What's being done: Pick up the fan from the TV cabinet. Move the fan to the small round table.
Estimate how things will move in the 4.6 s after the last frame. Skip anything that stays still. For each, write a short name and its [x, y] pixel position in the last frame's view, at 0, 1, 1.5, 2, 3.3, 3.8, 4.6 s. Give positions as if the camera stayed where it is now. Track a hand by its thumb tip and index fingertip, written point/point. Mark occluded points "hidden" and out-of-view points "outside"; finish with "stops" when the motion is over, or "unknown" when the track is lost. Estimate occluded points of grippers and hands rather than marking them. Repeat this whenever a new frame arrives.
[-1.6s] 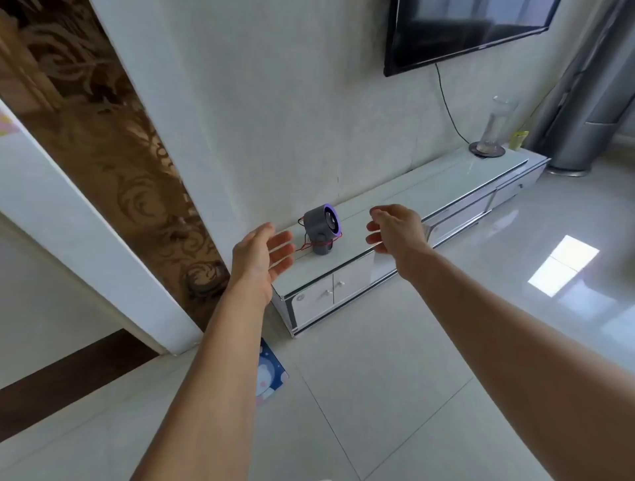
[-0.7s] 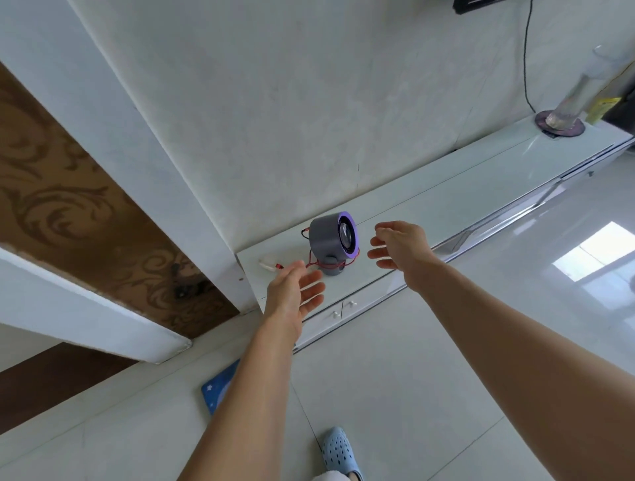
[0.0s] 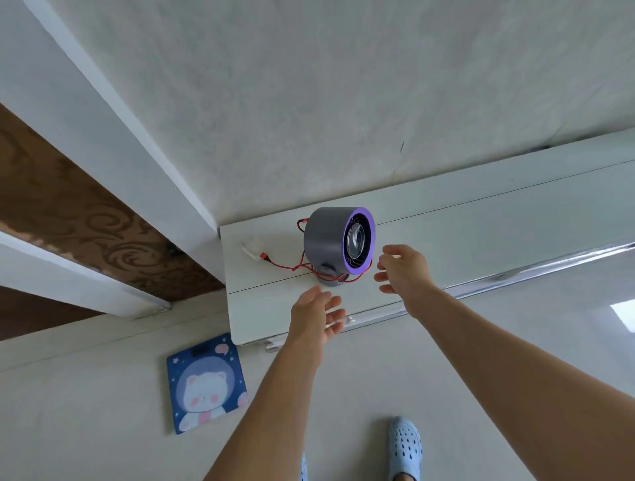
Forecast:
grey desk fan with purple rim: [337, 243] [338, 241] [336, 236] [317, 221] [310, 207] [315, 181] outside
left hand: [330, 296]/[325, 289] [345, 273]/[315, 265] [336, 267]/[310, 260] [317, 260]/[313, 261] [303, 259]/[284, 239] [307, 247]/[294, 220] [361, 121]/[345, 45]
right hand: [386, 261]/[382, 250] [382, 247]/[373, 236] [375, 249]/[360, 242] [355, 236]/[357, 226] [350, 242]/[343, 225] [366, 225]/[354, 203] [521, 102]/[519, 26]

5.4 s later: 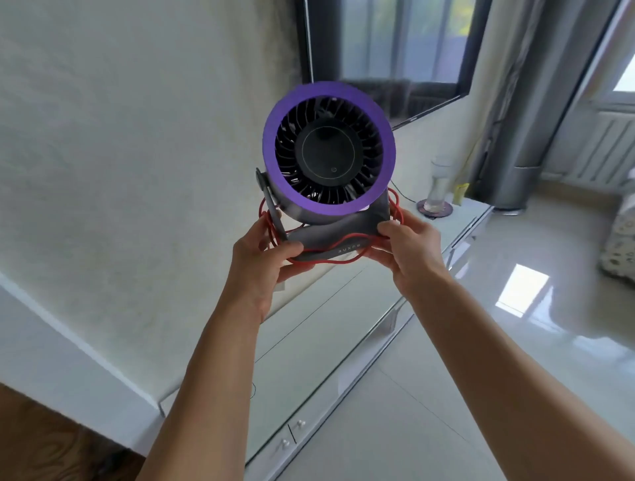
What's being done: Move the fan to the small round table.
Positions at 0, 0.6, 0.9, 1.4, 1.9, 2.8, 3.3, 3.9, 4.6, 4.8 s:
grey desk fan with purple rim: [328, 167] outside outside hidden hidden hidden hidden hidden hidden hidden
white plug adapter with red cord: hidden [587, 377] outside hidden hidden hidden hidden hidden hidden hidden
left hand: [301, 248]/[297, 221] [585, 308]/[570, 251] outside unknown
right hand: [382, 233]/[377, 210] outside outside unknown

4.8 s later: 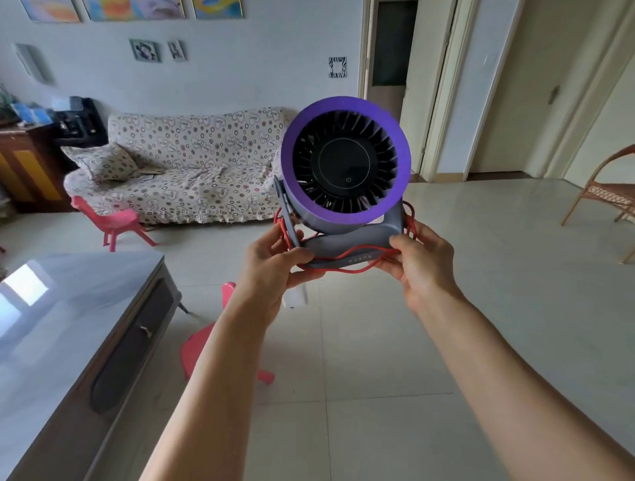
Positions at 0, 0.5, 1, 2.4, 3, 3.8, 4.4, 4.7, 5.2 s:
grey desk fan with purple rim: [344, 178] [350, 120] [362, 104] [338, 83] [335, 81] [331, 83] [335, 97] [335, 106] [334, 118]
white plug adapter with red cord: [295, 296] [316, 191] [336, 159] [324, 116] [326, 108] [320, 100] hidden hidden hidden
left hand: [310, 259]/[309, 232] [326, 168]/[326, 156] [344, 140]/[345, 132] [328, 103]/[329, 99] [328, 99]/[328, 95] [322, 96]/[323, 93] [327, 107]/[329, 104] [328, 115]/[330, 113] [328, 126]/[330, 124]
right hand: [390, 242]/[391, 217] [375, 160]/[376, 146] [380, 133]/[380, 122] [350, 99]/[351, 95] [344, 91]/[345, 89] [335, 92]/[336, 89] [339, 102]/[340, 100] [340, 111]/[341, 109] [339, 122]/[340, 121]

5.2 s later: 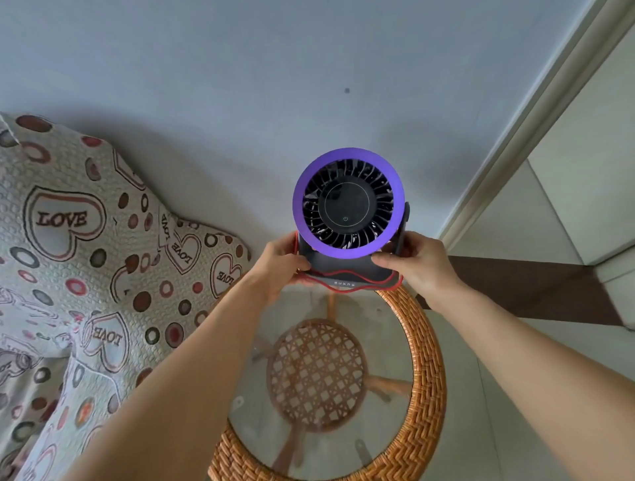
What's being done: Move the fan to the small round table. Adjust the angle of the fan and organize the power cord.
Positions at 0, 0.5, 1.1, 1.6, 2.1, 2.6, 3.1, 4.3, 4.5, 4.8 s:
grey desk fan with purple rim: [348, 213] [343, 262] [327, 331] [321, 360] [315, 376] [312, 378] [309, 382] [302, 369] stops
white plug adapter with red cord: hidden hidden hidden [273, 380] [281, 410] stops
left hand: [302, 271]/[318, 242] [296, 316]/[313, 281] [284, 378]/[301, 343] [281, 383]/[295, 371] [279, 404]/[284, 384] [294, 449]/[282, 416] [317, 479]/[295, 426] [279, 437]/[272, 394] [274, 444]/[265, 392] [268, 448]/[267, 392]
right hand: [371, 258]/[379, 241] [362, 308]/[370, 292] [345, 378]/[355, 367] [330, 403]/[348, 377] [335, 410]/[345, 393] [342, 424]/[347, 390] [338, 427]/[349, 401] [305, 428]/[325, 413] stops

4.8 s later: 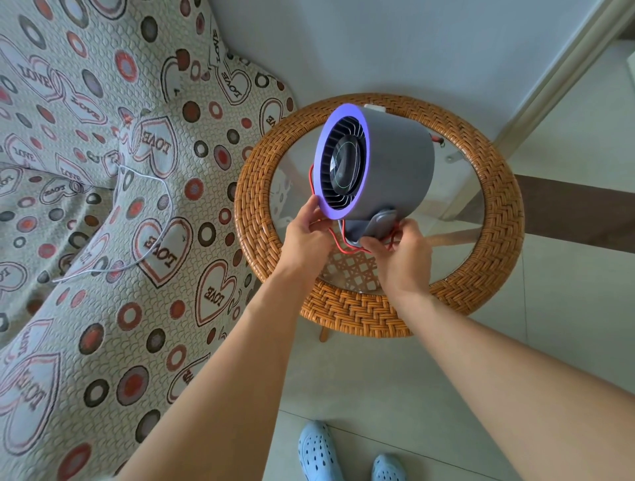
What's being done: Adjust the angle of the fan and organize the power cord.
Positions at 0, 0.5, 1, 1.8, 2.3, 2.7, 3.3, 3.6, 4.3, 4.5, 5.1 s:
left hand: [323, 245]/[325, 196] [328, 246]/[329, 199] [326, 246]/[328, 199] [361, 264]/[371, 235] [355, 273]/[365, 228] [353, 277]/[364, 231] [353, 277]/[364, 233] [351, 276]/[361, 232] [368, 254]/[374, 224] [364, 245]/[368, 223] [296, 190]/[303, 183]
right hand: [362, 236]/[387, 227] [362, 236]/[396, 221] [362, 236]/[396, 221] [363, 201]/[438, 166] [357, 173]/[435, 143] [368, 169]/[427, 150] [371, 168]/[426, 152] [370, 168]/[426, 152] [431, 225]/[414, 206] [429, 221]/[420, 199] [462, 176]/[447, 164]

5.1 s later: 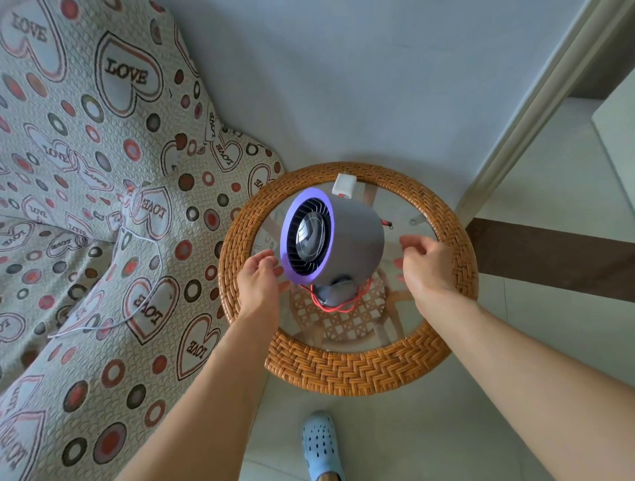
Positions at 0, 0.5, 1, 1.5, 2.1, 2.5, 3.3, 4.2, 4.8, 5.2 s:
white plug adapter with red cord: [344, 185] [344, 185] [338, 186] [349, 187] [371, 146] [375, 150] [340, 189] [317, 194] [326, 116] [395, 93]
left hand: [267, 261]/[274, 254] [277, 211]/[281, 212] [298, 199]/[305, 204] [310, 203]/[320, 204] [321, 179]/[332, 175] [317, 185]/[330, 172] [318, 184]/[320, 170] [318, 191]/[310, 183] [325, 125]/[323, 119] [387, 120]/[397, 128]
right hand: [412, 250]/[399, 238] [387, 181]/[375, 176] [356, 188]/[327, 176] [350, 197]/[344, 186] [371, 163]/[365, 149] [365, 166]/[361, 159] [340, 189]/[334, 184] [315, 186]/[313, 184] [322, 127]/[321, 130] [385, 95]/[394, 103]

